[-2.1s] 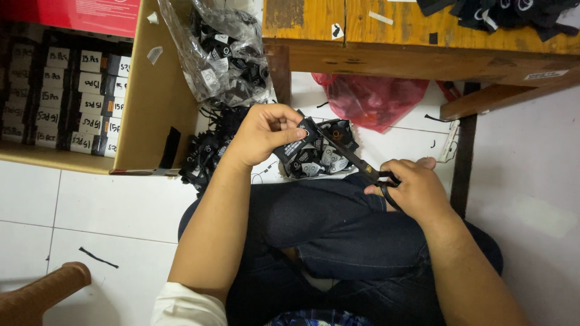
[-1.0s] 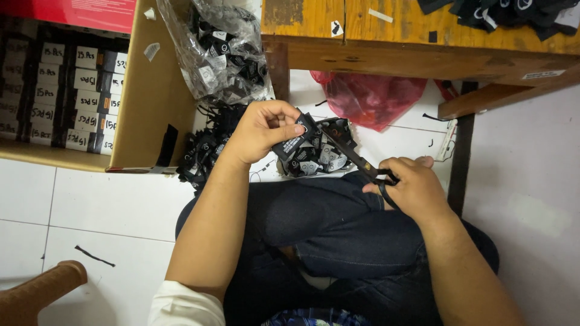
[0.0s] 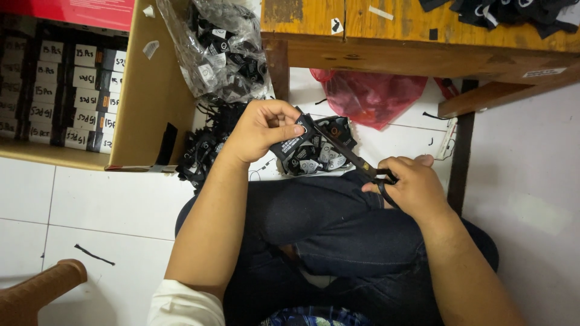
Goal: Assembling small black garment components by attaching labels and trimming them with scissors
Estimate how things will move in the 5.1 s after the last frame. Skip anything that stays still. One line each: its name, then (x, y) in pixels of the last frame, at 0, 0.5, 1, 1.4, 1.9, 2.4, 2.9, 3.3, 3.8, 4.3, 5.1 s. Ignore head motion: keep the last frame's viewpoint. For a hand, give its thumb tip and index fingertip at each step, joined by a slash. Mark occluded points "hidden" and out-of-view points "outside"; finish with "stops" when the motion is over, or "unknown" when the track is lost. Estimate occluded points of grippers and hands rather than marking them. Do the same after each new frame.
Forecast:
black scissors with brass pivot: (363, 165) (363, 165) (362, 167) (363, 166) (361, 166) (361, 166) (374, 163) (405, 154) (419, 153) (404, 152) (358, 135)
black printed garment labels: (295, 138) (294, 137) (292, 136) (293, 138) (295, 139) (293, 140) (305, 121) (311, 127) (311, 125) (312, 136) (267, 104)
left hand: (301, 131)/(299, 122) (300, 132)/(299, 121) (299, 130)/(298, 120) (300, 132)/(300, 121) (302, 135)/(302, 124) (301, 135)/(301, 124) (305, 121)/(303, 114) (314, 118)/(311, 117) (309, 115)/(313, 106) (311, 119)/(325, 123) (265, 107)/(276, 101)
right hand: (364, 188)/(379, 170) (364, 188)/(379, 171) (362, 192)/(378, 171) (363, 189)/(379, 169) (361, 191)/(378, 169) (362, 190)/(378, 172) (362, 191)/(375, 172) (423, 191)/(390, 169) (453, 182)/(397, 204) (427, 189)/(405, 166) (373, 162)/(381, 150)

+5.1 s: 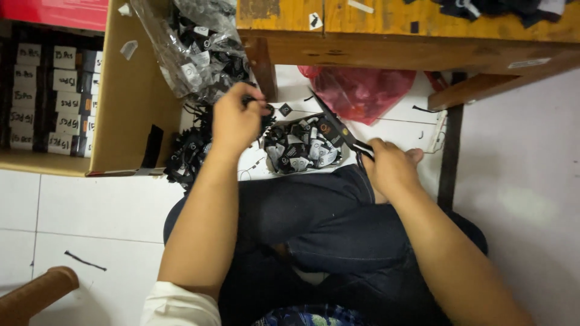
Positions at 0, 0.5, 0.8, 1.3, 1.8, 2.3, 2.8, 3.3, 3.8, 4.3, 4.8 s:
black scissors with brass pivot: (344, 132) (327, 135) (325, 135) (301, 121) stops
black printed garment labels: (254, 104) (284, 114) (292, 114) (295, 139) (303, 157) (293, 156) (306, 158) (307, 154) (307, 150) (319, 151) (325, 151)
left hand: (252, 106)/(263, 100) (284, 116)/(287, 89) (292, 115)/(290, 79) (302, 148)/(297, 113) (296, 139)/(301, 115) (279, 140)/(278, 115) (283, 156)/(296, 121) (302, 157)/(299, 113) (305, 155)/(306, 120) (316, 154)/(317, 144) (311, 151)/(315, 139)
right hand: (362, 158)/(371, 146) (349, 154)/(359, 146) (351, 153)/(358, 134) (305, 155)/(311, 138) (306, 161)/(304, 161) (300, 165)/(312, 147) (296, 171)/(310, 159) (302, 164)/(308, 156) (310, 156)/(310, 148) (329, 155)/(329, 144) (341, 156)/(340, 144)

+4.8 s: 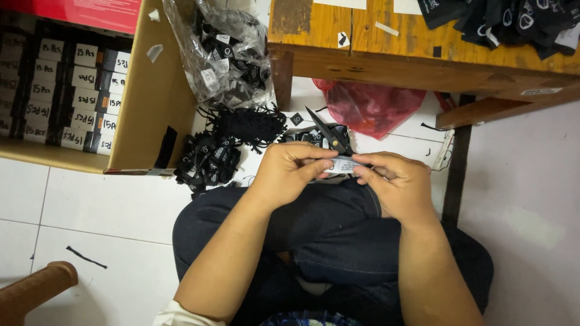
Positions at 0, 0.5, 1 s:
left hand: (328, 165)/(333, 153) (339, 172)/(338, 152) (338, 171)/(339, 157)

